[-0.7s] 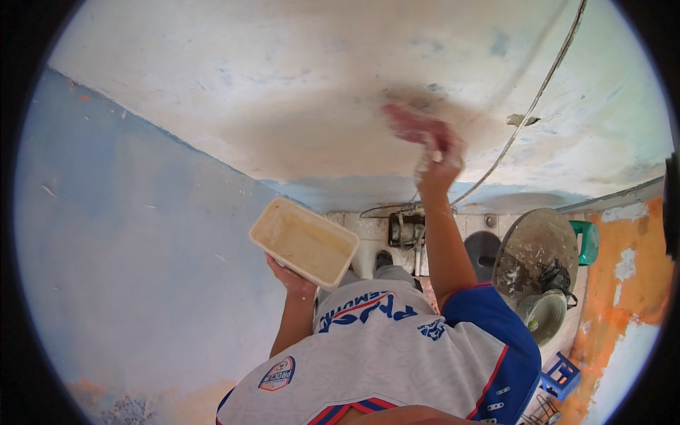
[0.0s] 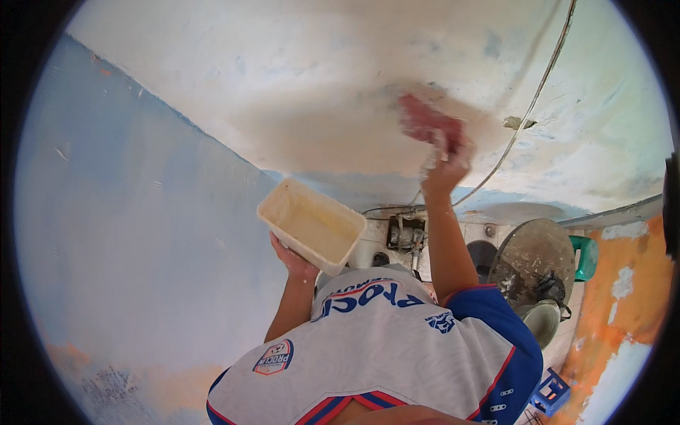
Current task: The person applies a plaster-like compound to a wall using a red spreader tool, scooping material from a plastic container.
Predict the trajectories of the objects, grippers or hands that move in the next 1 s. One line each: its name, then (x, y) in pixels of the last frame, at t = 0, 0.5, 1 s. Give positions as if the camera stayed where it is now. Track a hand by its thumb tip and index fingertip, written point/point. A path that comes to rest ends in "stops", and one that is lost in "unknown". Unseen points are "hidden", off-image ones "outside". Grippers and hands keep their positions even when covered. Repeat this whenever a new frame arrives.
red spreader tool: (430, 121) (421, 111) (463, 115)
cream rectangular plastic container: (311, 225) (306, 218) (286, 213)
left hand: (271, 232)/(291, 209) (266, 228)/(285, 203) (253, 218)/(270, 194)
right hand: (442, 128)/(453, 125) (440, 123)/(452, 116) (462, 124)/(472, 121)

